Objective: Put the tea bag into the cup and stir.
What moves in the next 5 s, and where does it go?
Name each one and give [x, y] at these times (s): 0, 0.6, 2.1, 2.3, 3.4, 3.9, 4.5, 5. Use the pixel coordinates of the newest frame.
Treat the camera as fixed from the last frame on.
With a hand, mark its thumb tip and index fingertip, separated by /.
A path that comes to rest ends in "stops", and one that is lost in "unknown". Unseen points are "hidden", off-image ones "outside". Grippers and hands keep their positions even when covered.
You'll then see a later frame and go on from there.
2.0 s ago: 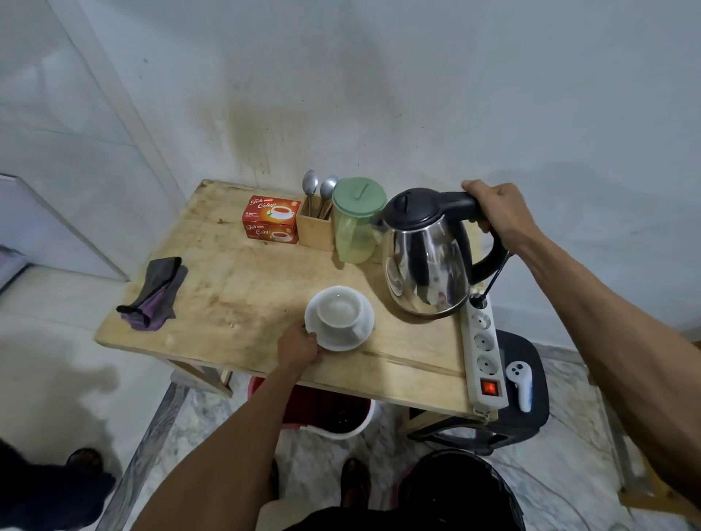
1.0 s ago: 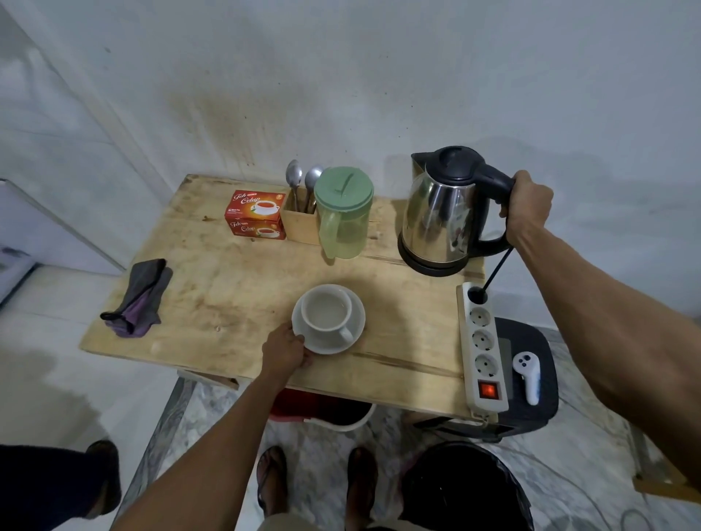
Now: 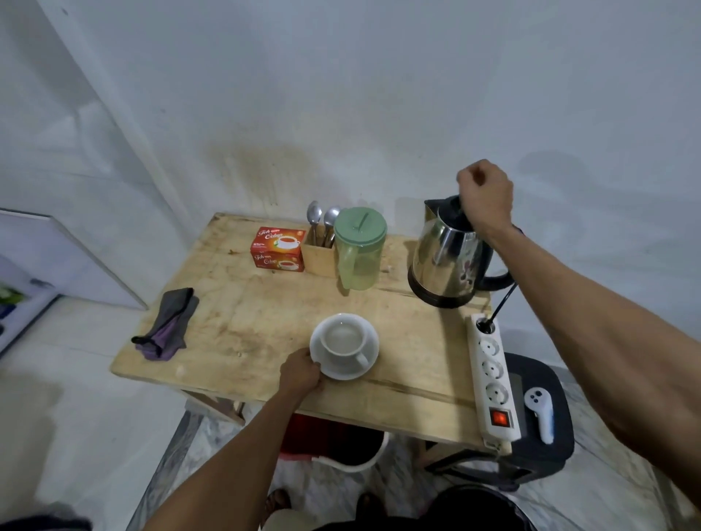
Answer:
tea bag: hidden hidden hidden hidden hidden [273, 234] [284, 256] [318, 311]
left hand: [316, 364]/[321, 361] [252, 293]/[254, 291] [248, 258]/[259, 248] [250, 258]/[260, 252] [254, 255]/[259, 251] [260, 241]/[251, 209] [271, 263]/[279, 254] [307, 345]/[308, 352]
right hand: [462, 174]/[460, 178] [278, 219]/[278, 222] [276, 218]/[277, 217] [271, 244]/[270, 246] [263, 222]/[264, 227] [270, 209]/[273, 203] [303, 240]/[307, 232] [338, 289]/[347, 280]

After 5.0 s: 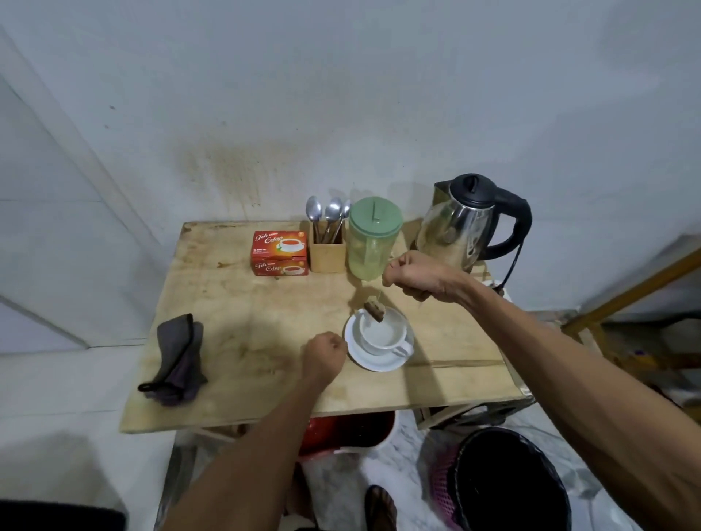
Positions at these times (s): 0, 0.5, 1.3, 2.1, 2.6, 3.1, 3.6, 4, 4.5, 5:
tea bag: [375, 310] [383, 335] stops
left hand: [343, 346]/[344, 352] [351, 362]/[353, 361] [352, 365]/[354, 363] [350, 363]/[351, 361] [350, 364]/[352, 362] stops
right hand: [387, 284]/[403, 274] [405, 316]/[402, 321] [397, 317]/[397, 327] [395, 307]/[393, 314] [403, 315]/[392, 324] [404, 316]/[397, 324] [402, 309]/[396, 317] [400, 306]/[394, 311] [399, 314]/[391, 322] [398, 316]/[394, 324]

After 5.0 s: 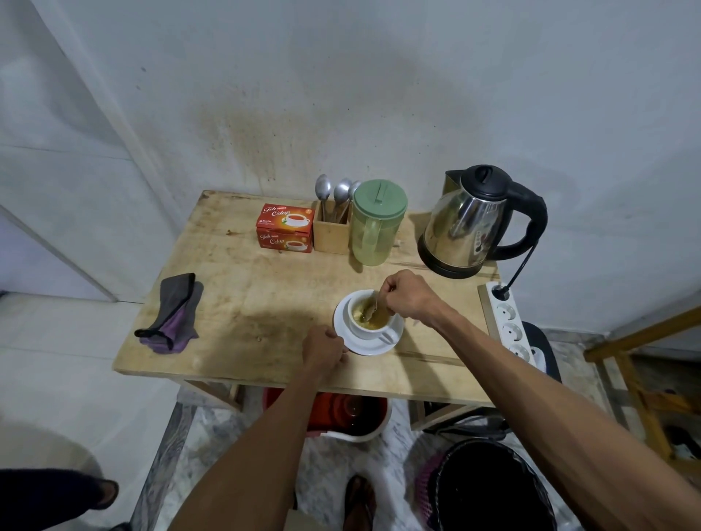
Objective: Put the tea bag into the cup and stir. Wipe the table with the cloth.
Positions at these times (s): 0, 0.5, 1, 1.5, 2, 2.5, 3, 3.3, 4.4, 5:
tea bag: [368, 314] [365, 310] [368, 304] [368, 313] [370, 313] [367, 309] [373, 310] [374, 319] [451, 347] [451, 347]
white cup and saucer: [369, 320] [369, 320] [369, 320] [369, 320] [369, 320] [369, 320] [369, 320] [369, 320] [382, 322] [455, 344]
left hand: [337, 344]/[340, 345] [338, 345]/[342, 347] [338, 344]/[341, 346] [337, 342]/[340, 345] [337, 343]/[339, 343] [338, 343]/[342, 344] [338, 342]/[334, 342] [338, 341]/[336, 343] [353, 334]/[351, 320] [423, 354]/[418, 337]
right hand: [385, 300]/[379, 306] [386, 290]/[381, 294] [383, 284]/[380, 289] [382, 295]/[380, 303] [385, 299]/[384, 306] [382, 292]/[380, 298] [379, 291]/[378, 297] [382, 308]/[384, 316] [393, 356]/[389, 359] [468, 382]/[463, 387]

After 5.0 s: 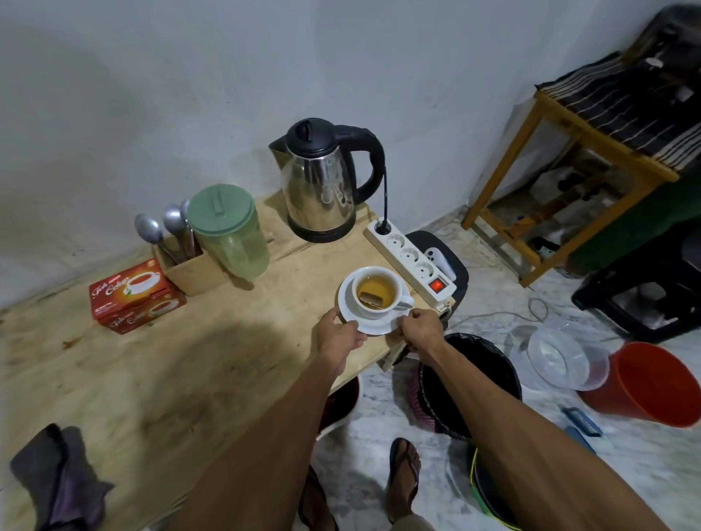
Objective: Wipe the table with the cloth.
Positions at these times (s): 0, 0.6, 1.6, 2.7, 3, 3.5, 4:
tea bag: [370, 299] [370, 299] [391, 295] [457, 347] [464, 357] hidden hidden
left hand: [355, 324]/[343, 312] [366, 324]/[352, 311] [364, 324]/[350, 312] [363, 331]/[365, 322] [368, 328]/[372, 319] [366, 324]/[369, 314] [365, 329]/[369, 327]
right hand: [403, 321]/[401, 328] [413, 322]/[410, 332] [410, 279]/[408, 278] [473, 336]/[475, 342] [481, 350]/[479, 357] [482, 348]/[486, 353] [434, 357]/[433, 366]

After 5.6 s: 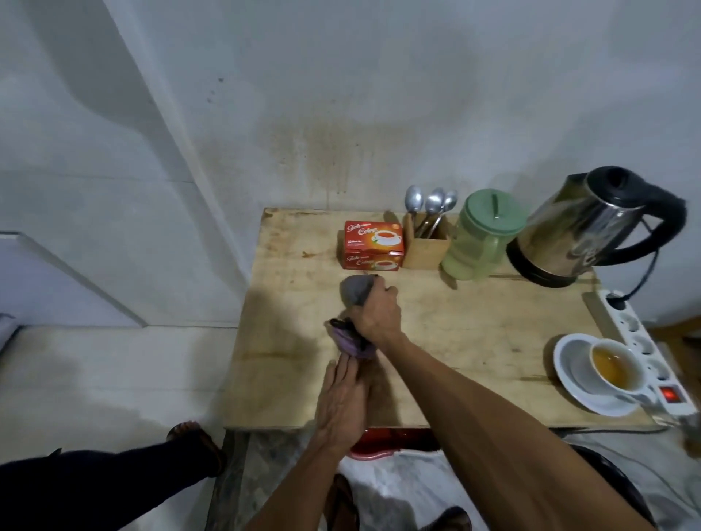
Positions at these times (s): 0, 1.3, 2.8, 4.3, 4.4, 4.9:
grey and purple cloth: [354, 315] [469, 322] [512, 358] [526, 334] [516, 332] [525, 312]
left hand: [368, 393]/[371, 367] [421, 344]/[416, 317] stops
right hand: [350, 311]/[373, 285] [468, 337]/[462, 313] [508, 365]/[510, 344] [508, 338]/[526, 331] [479, 347]/[520, 325] [513, 314]/[523, 305]

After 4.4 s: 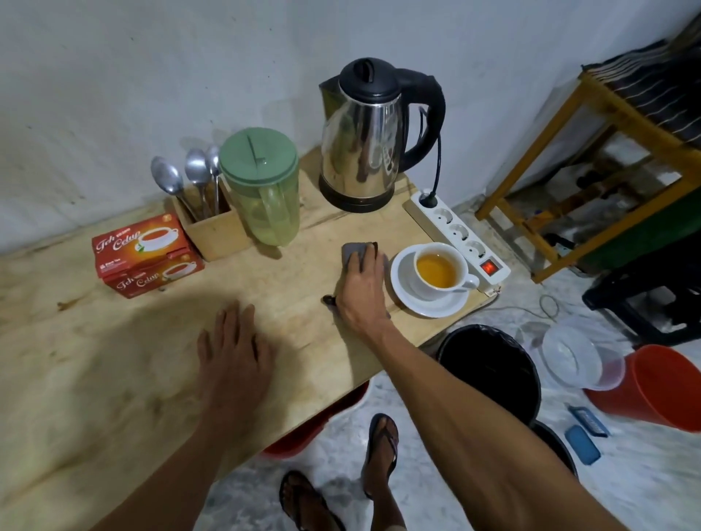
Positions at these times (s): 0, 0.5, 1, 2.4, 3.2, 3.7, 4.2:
grey and purple cloth: [355, 274] [356, 250] [246, 280] [212, 351] [269, 325] [259, 313] [242, 315]
left hand: [259, 340]/[247, 313] [259, 338]/[246, 314] [199, 363]/[190, 342] [178, 367]/[167, 341] [154, 384]/[150, 365] [123, 283]/[61, 273] [138, 276]/[84, 260]
right hand: [328, 307]/[358, 264] [345, 257]/[354, 242] [250, 295]/[245, 270] [228, 374]/[206, 346] [269, 342]/[263, 310] [262, 327]/[255, 296] [244, 330]/[241, 299]

